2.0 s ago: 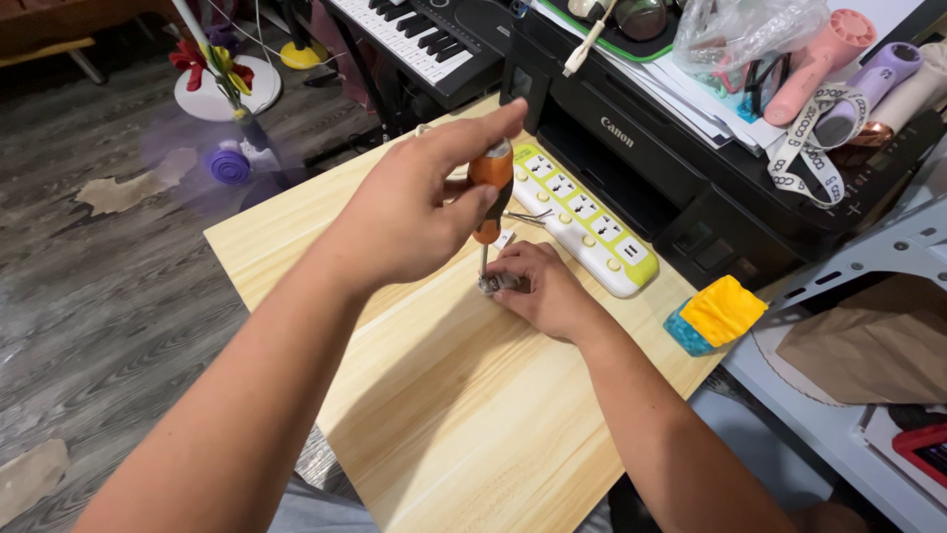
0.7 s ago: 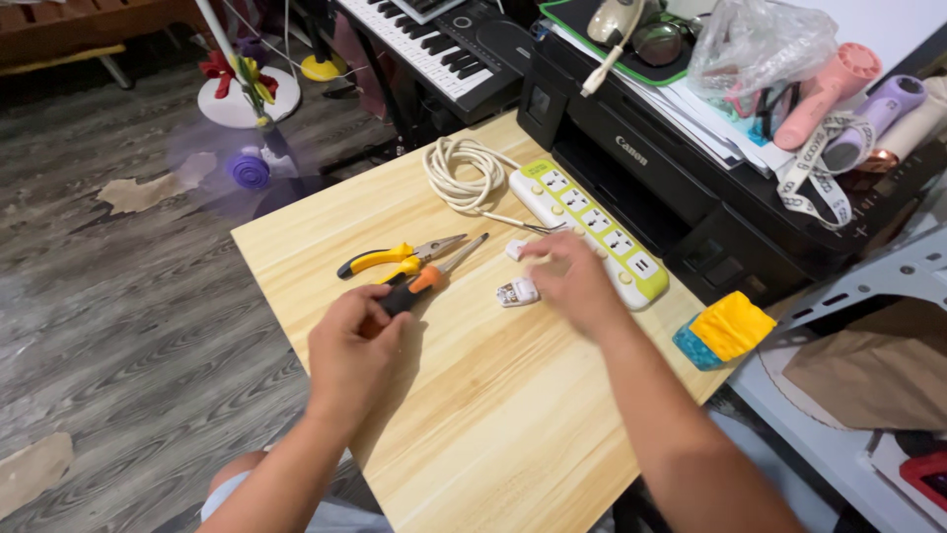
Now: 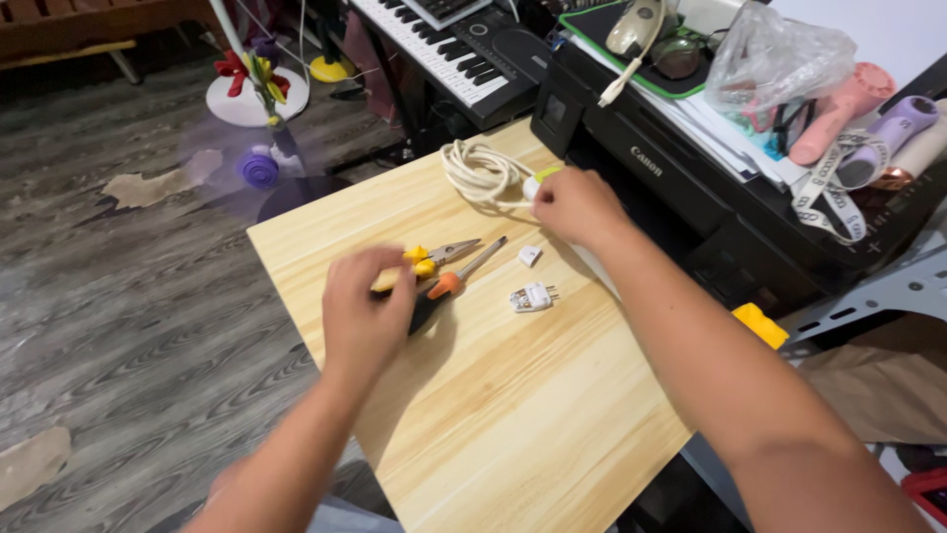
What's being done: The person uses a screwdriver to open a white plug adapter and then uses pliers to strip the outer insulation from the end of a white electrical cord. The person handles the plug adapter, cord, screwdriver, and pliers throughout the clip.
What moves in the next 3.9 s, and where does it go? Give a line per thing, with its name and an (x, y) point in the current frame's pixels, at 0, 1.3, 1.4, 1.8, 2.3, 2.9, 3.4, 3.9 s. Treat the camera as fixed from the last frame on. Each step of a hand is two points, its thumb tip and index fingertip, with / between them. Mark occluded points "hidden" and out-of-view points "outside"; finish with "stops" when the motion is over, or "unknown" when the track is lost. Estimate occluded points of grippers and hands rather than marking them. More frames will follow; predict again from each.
coiled white electrical cord: (484, 173) (485, 140) (485, 144) (484, 143) (470, 158) (475, 157) (490, 166) (481, 162)
left hand: (408, 270)/(402, 262) (473, 194)/(485, 182) (477, 183)/(473, 172) (485, 139)/(439, 129) (473, 163)/(451, 165) (470, 172)/(449, 178) (461, 178)/(447, 184) (446, 178)/(442, 185)
right hand: (536, 211)/(540, 207) (489, 182)/(492, 171) (488, 186)/(487, 176) (492, 207)/(486, 185) (473, 157)/(455, 153) (455, 160)/(458, 152) (522, 130)/(518, 113) (535, 150)/(508, 135)

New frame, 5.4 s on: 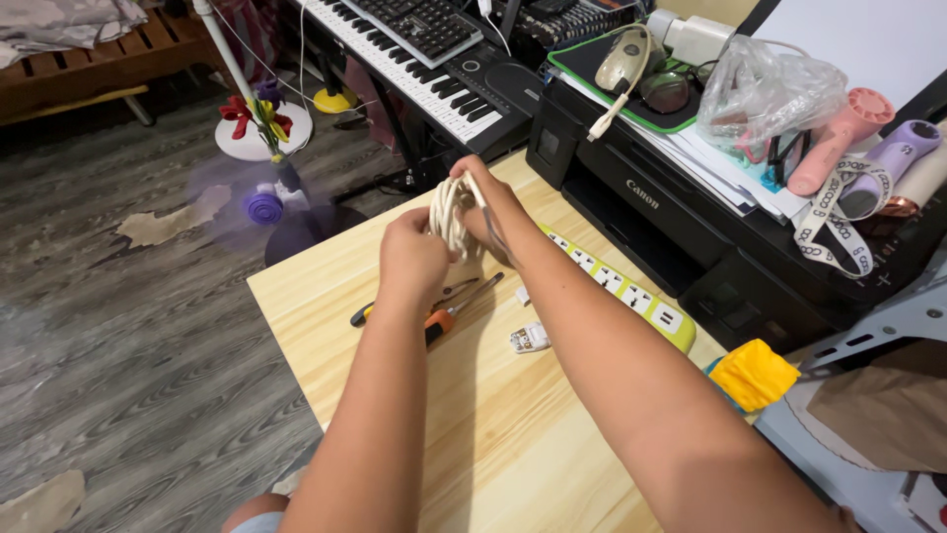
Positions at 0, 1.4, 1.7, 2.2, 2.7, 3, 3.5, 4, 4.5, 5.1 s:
coiled white electrical cord: (456, 215) (456, 223) (455, 224) (451, 228) (445, 246) (450, 248) (451, 251) (458, 256) (450, 253) (455, 245)
yellow-handled needle-nose pliers: (368, 312) (368, 312) (368, 312) (368, 312) (368, 312) (368, 312) (368, 312) (368, 312) (368, 312) (422, 311)
left hand: (451, 250)/(445, 213) (408, 254)/(411, 225) (387, 294)/(406, 264) (356, 299)/(368, 259) (365, 312)/(375, 282) (356, 324)/(369, 286) (353, 319)/(368, 289) (383, 332)/(382, 304) (340, 329)/(343, 325) (416, 353)/(397, 312)
right hand: (456, 211)/(455, 177) (461, 208)/(464, 182) (459, 207)/(458, 184) (465, 221)/(457, 183) (460, 246)/(452, 206) (494, 214)/(493, 213) (481, 324)/(490, 340) (540, 281)/(526, 260) (547, 287)/(544, 282) (595, 270)/(587, 248)

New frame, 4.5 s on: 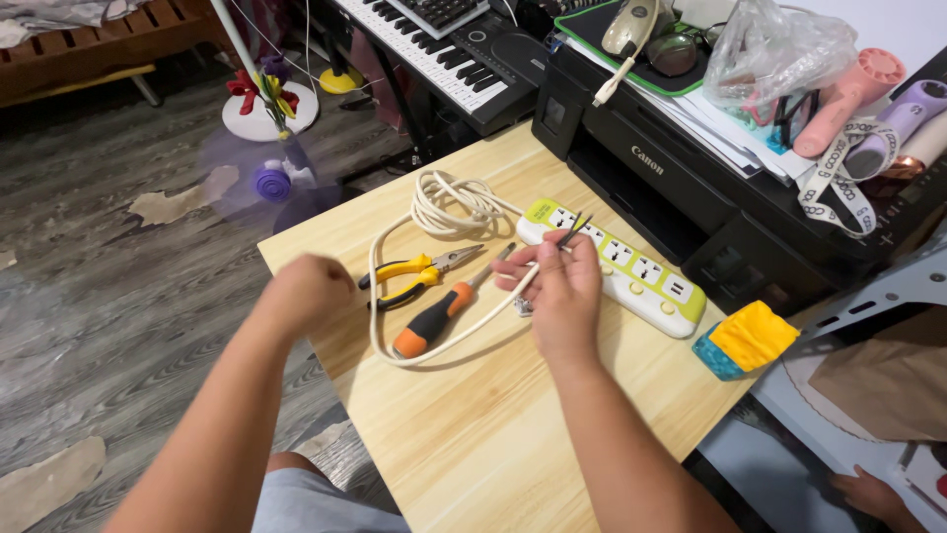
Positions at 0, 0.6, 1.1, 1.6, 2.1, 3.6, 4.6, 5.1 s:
coiled white electrical cord: (451, 209) (457, 202) (462, 203) (462, 202) (460, 201) (434, 188) (457, 204) (455, 205)
yellow-handled needle-nose pliers: (422, 271) (426, 270) (268, 298) (416, 263) (445, 272) (474, 213) (446, 271) (453, 271)
left hand: (347, 289)/(350, 287) (421, 311)/(402, 272) (266, 317)/(273, 296) (432, 288)/(417, 268) (448, 296)/(440, 274) (502, 220)/(494, 209) (441, 291)/(446, 277) (440, 290)/(449, 275)
right hand: (548, 241)/(545, 237) (596, 223)/(588, 202) (587, 229)/(588, 213) (565, 227)/(560, 217) (555, 241)/(558, 235) (522, 270)/(514, 239) (528, 262)/(524, 238) (534, 249)/(526, 246)

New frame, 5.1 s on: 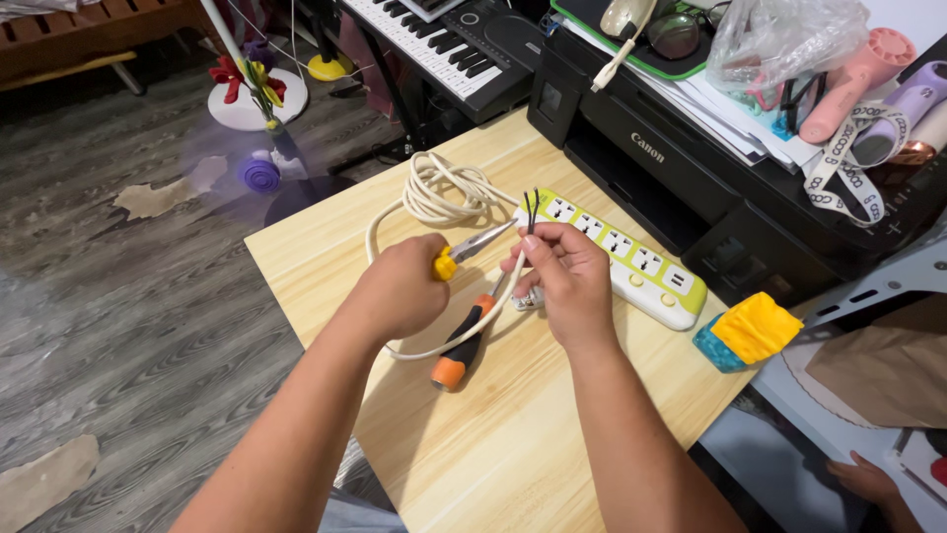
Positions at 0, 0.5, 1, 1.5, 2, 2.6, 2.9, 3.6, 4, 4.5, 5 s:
yellow-handled needle-nose pliers: (445, 262) (449, 252) (452, 251) (453, 259) (462, 244) (456, 244) (458, 248) stops
left hand: (433, 282)/(442, 266) (435, 275)/(445, 249) (439, 271)/(448, 249) (439, 276)/(452, 260) (447, 266)/(461, 245) (448, 261)/(455, 242) (450, 262)/(456, 250) stops
right hand: (530, 238)/(521, 235) (530, 248)/(520, 224) (524, 251)/(521, 223) (534, 235)/(533, 230) (540, 225)/(544, 214) (533, 218)/(537, 207) (533, 222)/(532, 212) stops

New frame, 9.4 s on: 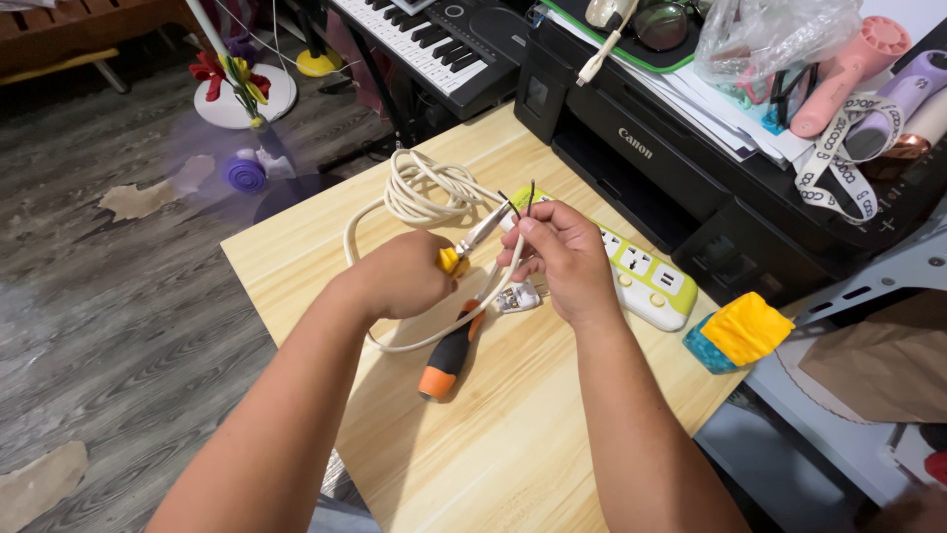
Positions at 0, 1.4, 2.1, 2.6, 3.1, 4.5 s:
coiled white electrical cord: (429, 191) (431, 190) (432, 188) (433, 188) (430, 185) (405, 165)
yellow-handled needle-nose pliers: (451, 261) (447, 251) (492, 235) (492, 231) (457, 227) (495, 207)
left hand: (449, 281)/(447, 265) (442, 273)/(447, 246) (486, 263)/(491, 241) (486, 258)/(488, 243) (443, 250)/(456, 221) (471, 229)/(465, 223)
right hand: (526, 222)/(519, 224) (538, 215)/(532, 219) (531, 217)/(535, 221) (526, 220)/(528, 222) (541, 215)/(540, 209) (540, 232)/(521, 221)

